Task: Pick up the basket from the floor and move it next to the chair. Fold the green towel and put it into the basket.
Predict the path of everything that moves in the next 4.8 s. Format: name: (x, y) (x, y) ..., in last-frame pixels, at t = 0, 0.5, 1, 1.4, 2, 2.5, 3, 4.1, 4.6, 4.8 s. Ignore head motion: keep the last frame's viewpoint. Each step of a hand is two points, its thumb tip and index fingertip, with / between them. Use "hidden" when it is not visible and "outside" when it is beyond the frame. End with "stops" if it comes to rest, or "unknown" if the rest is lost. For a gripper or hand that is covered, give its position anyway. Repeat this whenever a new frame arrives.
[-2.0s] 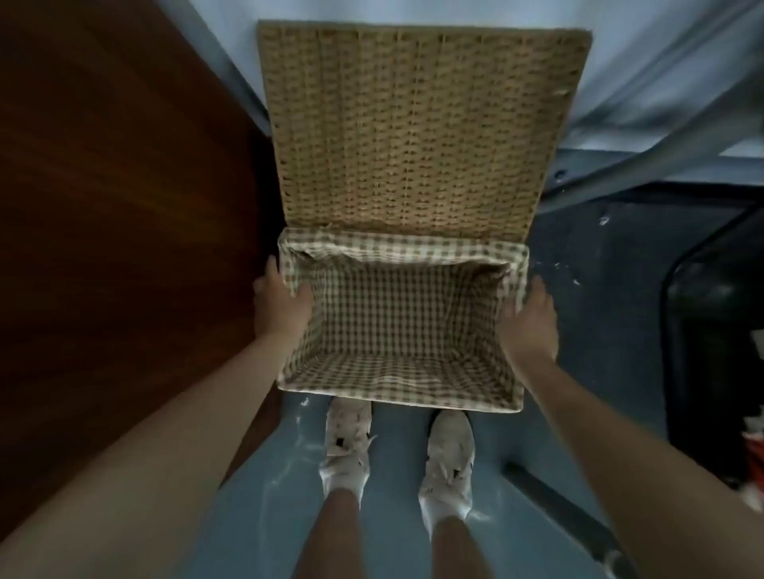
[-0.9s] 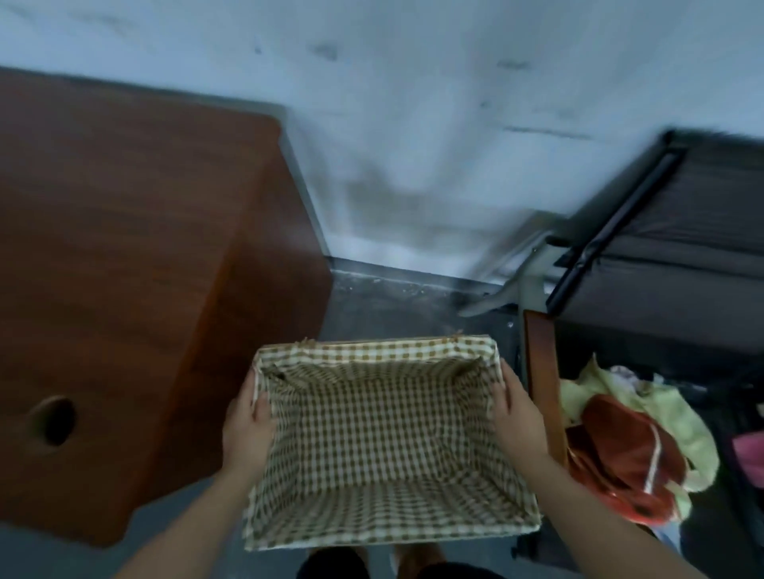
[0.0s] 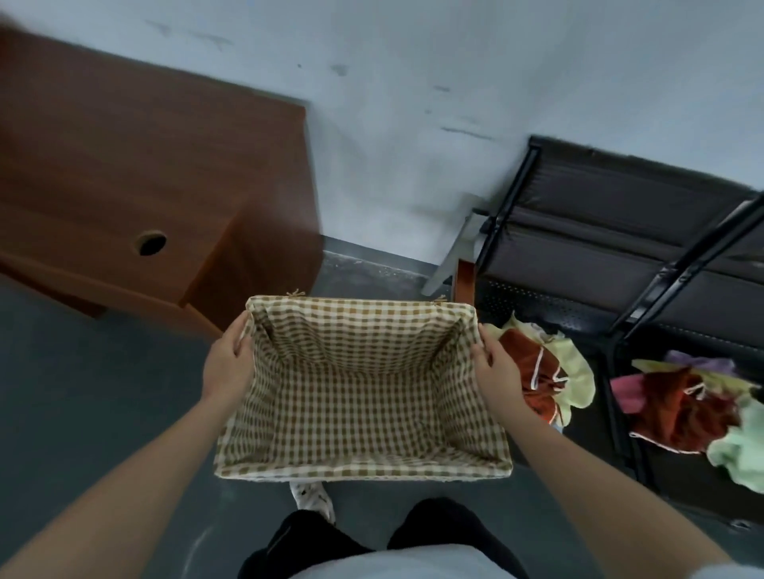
wicker basket with checkered lining: (364, 389) (467, 497) outside outside outside outside outside outside outside outside
left hand: (251, 330)/(250, 310) (326, 501)/(307, 468) outside outside outside outside outside outside outside/(530, 562) (600, 519)/(593, 503)
right hand: (475, 346)/(479, 326) (552, 395)/(538, 371) (606, 503)/(583, 466) (652, 545)/(623, 503) (623, 510)/(597, 482) (488, 519)/(472, 503) (452, 533)/(436, 523) (479, 544)/(465, 531) (561, 522)/(556, 527) (612, 484)/(607, 488)

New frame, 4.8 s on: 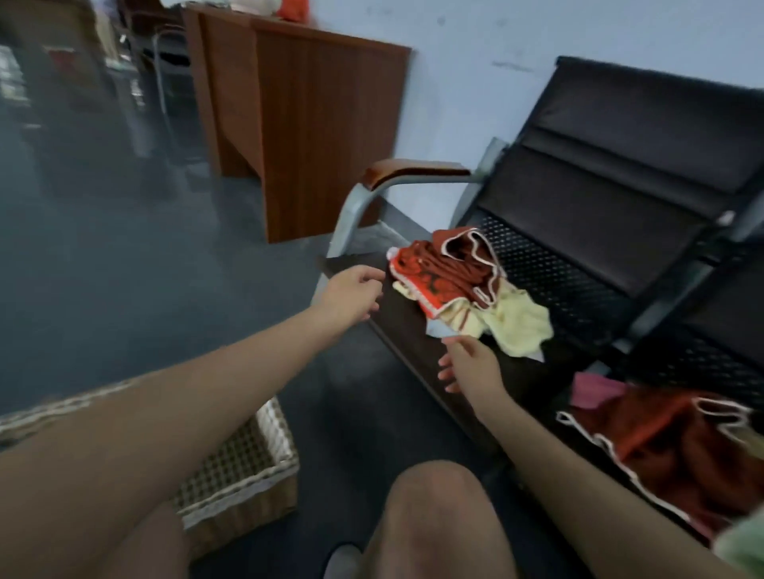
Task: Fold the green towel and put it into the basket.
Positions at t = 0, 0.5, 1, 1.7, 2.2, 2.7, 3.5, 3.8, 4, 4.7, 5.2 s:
light green towel: (744, 543) (744, 543) outside outside outside outside outside outside outside outside outside
left hand: (381, 288)/(390, 277) (596, 380)/(617, 381) (625, 407)/(641, 419) outside (754, 435)/outside (694, 469)/(693, 450) (744, 546)/(731, 513) (749, 559)/(746, 538) (757, 574)/(744, 536) outside (676, 517)/(695, 508)
right hand: (452, 344)/(441, 347) outside/(742, 494) outside outside outside outside outside outside outside outside outside

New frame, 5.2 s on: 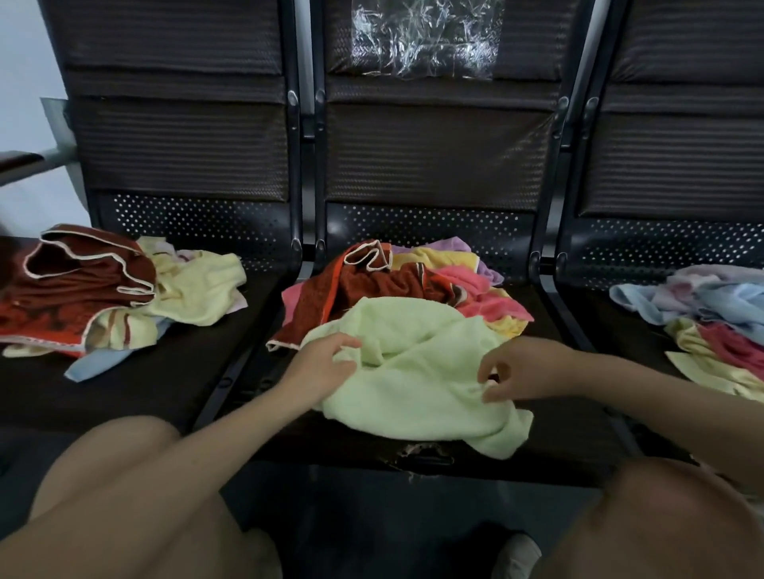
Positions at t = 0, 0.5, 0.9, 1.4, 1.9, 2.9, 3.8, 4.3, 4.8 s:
light green towel: (412, 376) (407, 378) (405, 387) (411, 394) (409, 382) (390, 403) (383, 403) (388, 400) (393, 370)
left hand: (351, 362)/(362, 343) (351, 355)/(357, 331) (335, 364)/(333, 340) (394, 335)/(381, 309) (370, 308)/(366, 297) (373, 359)/(371, 342) (340, 383)/(331, 359) (331, 384)/(344, 363) (291, 279)/(307, 268)
right hand: (479, 393)/(478, 381) (455, 340)/(450, 325) (470, 365)/(465, 360) (434, 365)/(425, 337) (434, 308)/(433, 290) (396, 393)/(393, 352) (394, 401)/(377, 373) (404, 370)/(397, 349) (414, 321)/(398, 296)

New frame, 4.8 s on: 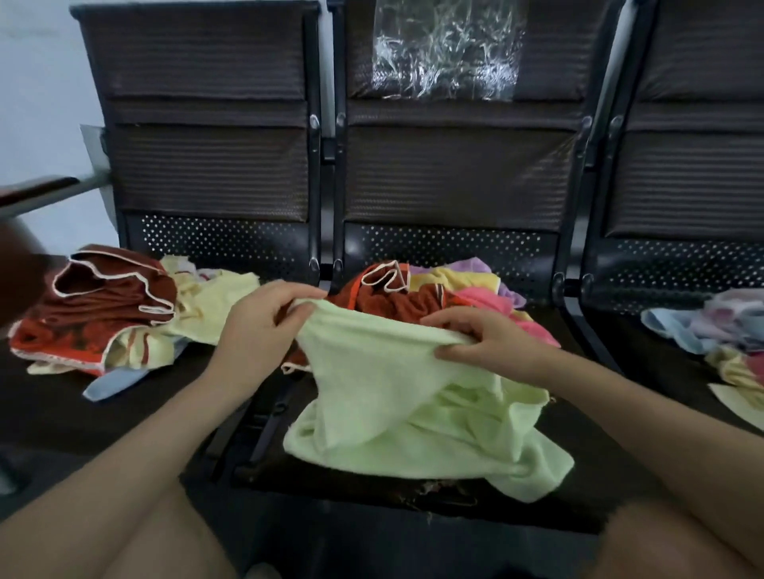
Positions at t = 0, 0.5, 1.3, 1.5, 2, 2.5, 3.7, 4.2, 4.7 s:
light green towel: (412, 400) (443, 283) (450, 359) (451, 364) (476, 360) (475, 366) (478, 359) (490, 365) (443, 349)
left hand: (308, 302)/(325, 292) (327, 158)/(337, 143) (366, 334)/(351, 319) (351, 326)/(349, 306) (320, 263)/(329, 254) (347, 279)/(350, 268) (440, 375)/(416, 332) (435, 320)/(447, 313) (358, 353)/(356, 361)
right hand: (434, 348)/(417, 322) (528, 205)/(516, 200) (414, 284)/(427, 279) (422, 293)/(436, 279) (502, 327)/(491, 313) (459, 320)/(456, 304) (525, 356)/(535, 337) (555, 309)/(546, 294) (503, 379)/(521, 351)

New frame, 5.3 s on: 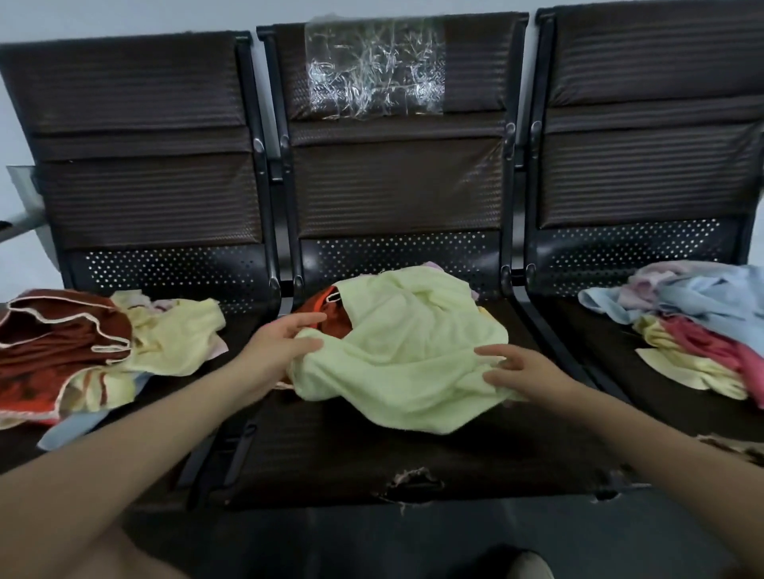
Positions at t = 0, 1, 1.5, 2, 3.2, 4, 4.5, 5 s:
light green towel: (406, 349) (405, 360) (401, 346) (409, 345) (405, 341) (399, 342) (409, 347) (429, 388)
left hand: (324, 345)/(329, 318) (371, 440)/(380, 427) (335, 340)/(350, 325) (365, 388)/(378, 359) (367, 310)/(356, 294) (331, 299)/(331, 282) (353, 337)/(353, 322) (347, 450)/(348, 445)
right hand: (485, 377)/(474, 357) (461, 438)/(449, 424) (441, 370)/(439, 357) (453, 357)/(450, 359) (450, 313)/(448, 318) (468, 337)/(472, 331) (478, 343)/(478, 324) (527, 424)/(519, 409)

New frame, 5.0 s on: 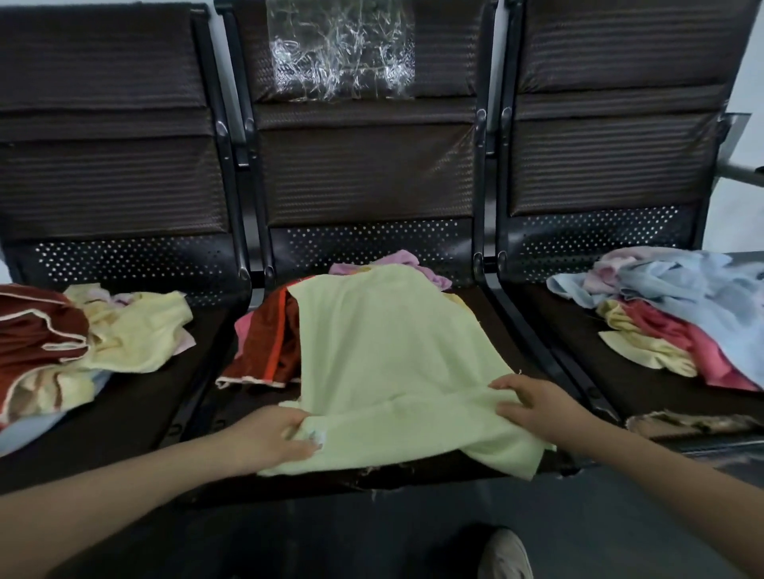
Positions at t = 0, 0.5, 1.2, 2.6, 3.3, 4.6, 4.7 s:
light green towel: (400, 376) (396, 349) (405, 349) (426, 380) (431, 379) (401, 371) (401, 370)
left hand: (318, 441)/(319, 436) (286, 329)/(294, 309) (335, 329)/(312, 309) (297, 354)/(311, 340) (332, 358)/(337, 349) (291, 342)/(298, 326) (285, 339)/(294, 322)
right hand: (495, 408)/(488, 393) (481, 310)/(480, 313) (461, 320)/(458, 315) (472, 323)/(463, 317) (460, 318)/(451, 308) (430, 315)/(431, 310) (432, 311)/(433, 307)

